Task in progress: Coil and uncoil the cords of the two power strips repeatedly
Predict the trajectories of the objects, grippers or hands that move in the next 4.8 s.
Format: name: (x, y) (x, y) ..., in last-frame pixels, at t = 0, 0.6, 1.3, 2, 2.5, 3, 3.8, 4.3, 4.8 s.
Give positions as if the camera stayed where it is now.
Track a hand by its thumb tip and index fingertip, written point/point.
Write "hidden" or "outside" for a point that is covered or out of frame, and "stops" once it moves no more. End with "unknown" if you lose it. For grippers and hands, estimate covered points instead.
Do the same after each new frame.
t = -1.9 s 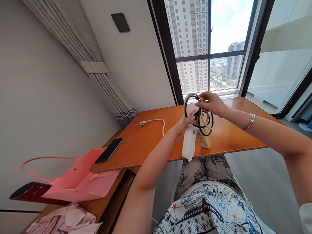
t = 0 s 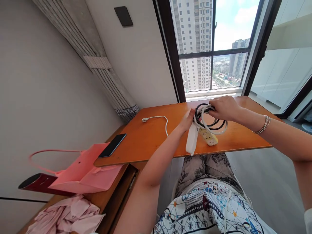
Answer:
white power strip with white cord: (192, 138) (193, 138) (198, 135) (205, 141) (203, 139) (206, 133) (197, 132) (196, 125) (182, 121)
cream power strip with black cord: (209, 136) (209, 133) (213, 134) (221, 131) (214, 135) (210, 129) (207, 129) (202, 127) (184, 125)
left hand: (193, 105)/(202, 114) (204, 119)/(203, 113) (211, 119)/(211, 118) (213, 122)/(213, 116) (205, 112)/(211, 101) (202, 102)/(208, 103) (196, 121)/(192, 98) (193, 133)/(200, 119) (185, 125)/(182, 116)
right hand: (209, 110)/(212, 108) (209, 114)/(210, 111) (204, 109)/(210, 103) (204, 103)/(204, 109) (199, 115)/(202, 98) (195, 119)/(198, 103) (195, 106)/(200, 101) (199, 91)/(198, 89) (197, 100)/(201, 96)

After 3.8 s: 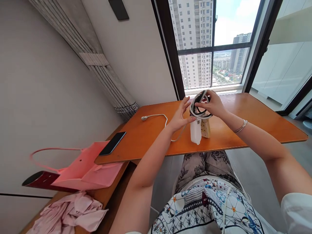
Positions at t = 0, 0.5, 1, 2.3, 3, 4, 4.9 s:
white power strip with white cord: (196, 131) (195, 123) (181, 119) (154, 120) stops
cream power strip with black cord: (206, 127) (201, 125) (183, 123) (146, 120) (144, 125) stops
left hand: (195, 119)/(191, 96) (192, 131)/(199, 117) (185, 123)/(181, 114) (157, 125)/(145, 120) (178, 124)/(178, 119) (176, 126)/(178, 126) (175, 127)/(177, 126)
right hand: (194, 104)/(200, 98) (198, 89)/(198, 86) (197, 98)/(200, 93) (205, 125)/(204, 123) (213, 134)/(214, 128) stops

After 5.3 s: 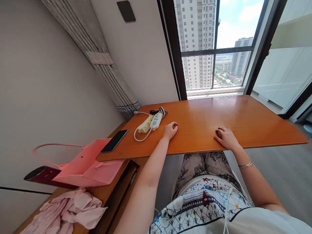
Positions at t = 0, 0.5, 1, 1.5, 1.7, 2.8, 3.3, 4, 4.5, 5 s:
white power strip with white cord: (156, 121) (156, 121) (156, 121) (156, 121) (156, 121) (157, 119) (159, 119) (174, 123) (186, 129) (187, 129)
cream power strip with black cord: (146, 124) (146, 124) (146, 124) (146, 124) (146, 124) (149, 119) (152, 119) (169, 121) (181, 127) (182, 127)
left hand: (177, 127)/(178, 126) (177, 127)/(179, 126) (177, 127)/(178, 126) (177, 127)/(179, 126) (177, 127)/(179, 126) (161, 125)/(145, 118) (162, 124)/(149, 119) (175, 129)/(167, 121) (183, 137)/(181, 124) (185, 139)/(183, 126)
right hand: (214, 136)/(215, 131) (214, 136)/(215, 132) (214, 136)/(215, 131) (215, 136)/(216, 131) (214, 136)/(215, 131) (214, 136)/(215, 132) (214, 136)/(215, 132) (214, 134)/(214, 128) (214, 116)/(206, 115) (211, 122)/(208, 119)

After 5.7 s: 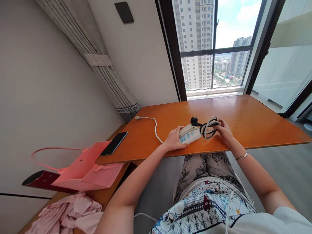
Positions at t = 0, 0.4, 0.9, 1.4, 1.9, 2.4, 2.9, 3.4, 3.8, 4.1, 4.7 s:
white power strip with white cord: (190, 136) (190, 137) (179, 128) (174, 130) stops
cream power strip with black cord: (187, 130) (187, 130) (175, 123) (172, 124) (171, 124) (167, 124) stops
left hand: (188, 145)/(185, 129) (187, 145)/(185, 129) (177, 135)/(171, 124) (173, 136)/(169, 124) (173, 132)/(170, 123) (168, 117)/(167, 121) (159, 109)/(157, 113) (171, 126)/(168, 130) (176, 124)/(175, 122) (173, 118)/(178, 118) (169, 113)/(172, 108)
right hand: (214, 125)/(216, 123) (216, 124)/(217, 123) (237, 120)/(239, 119) (245, 124)/(240, 124) (229, 122)/(228, 121) (229, 129)/(227, 126) (230, 123)/(228, 122) (228, 129)/(227, 128) (225, 132)/(224, 127) (222, 131)/(220, 130) (231, 116)/(230, 116)

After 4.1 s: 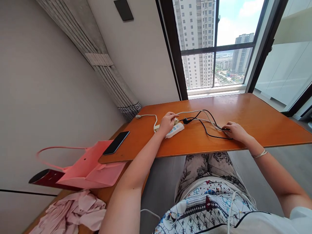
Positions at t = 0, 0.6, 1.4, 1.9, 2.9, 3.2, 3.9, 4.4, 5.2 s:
white power strip with white cord: (175, 130) (175, 130) (175, 130) (175, 130) (177, 129) (175, 123) (157, 116) (162, 121) (160, 125)
cream power strip with black cord: (165, 125) (165, 125) (165, 125) (165, 125) (165, 125) (165, 125) (165, 125) (165, 125) (175, 123)
left hand: (174, 117)/(179, 117) (170, 112)/(174, 108) (163, 114)/(167, 112) (175, 123)/(178, 121) (182, 129)/(180, 123) (181, 124)/(179, 120) (165, 116)/(166, 110) (166, 119)/(166, 118) (188, 112)/(188, 116)
right hand: (224, 130)/(221, 130) (233, 116)/(232, 115) (239, 109)/(240, 112) (242, 109)/(242, 110) (241, 129)/(237, 124) (233, 135)/(232, 130) (221, 119)/(219, 118) (213, 125)/(214, 121) (211, 129)/(211, 129)

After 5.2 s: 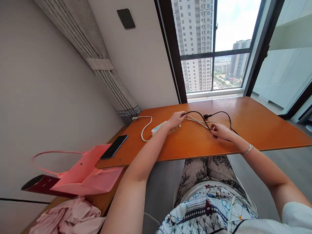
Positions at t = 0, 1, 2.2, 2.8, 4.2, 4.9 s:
cream power strip with black cord: (174, 127) (193, 134) (200, 147) (195, 141) (197, 147) (191, 142)
left hand: (187, 116)/(187, 119) (195, 109)/(194, 112) (195, 107)/(191, 119) (164, 95)/(173, 112) (200, 121)/(204, 119) (194, 110)/(199, 103)
right hand: (210, 132)/(210, 132) (201, 129)/(197, 127) (209, 110)/(205, 112) (211, 124)/(205, 119) (200, 135)/(196, 126) (203, 116)/(197, 117)

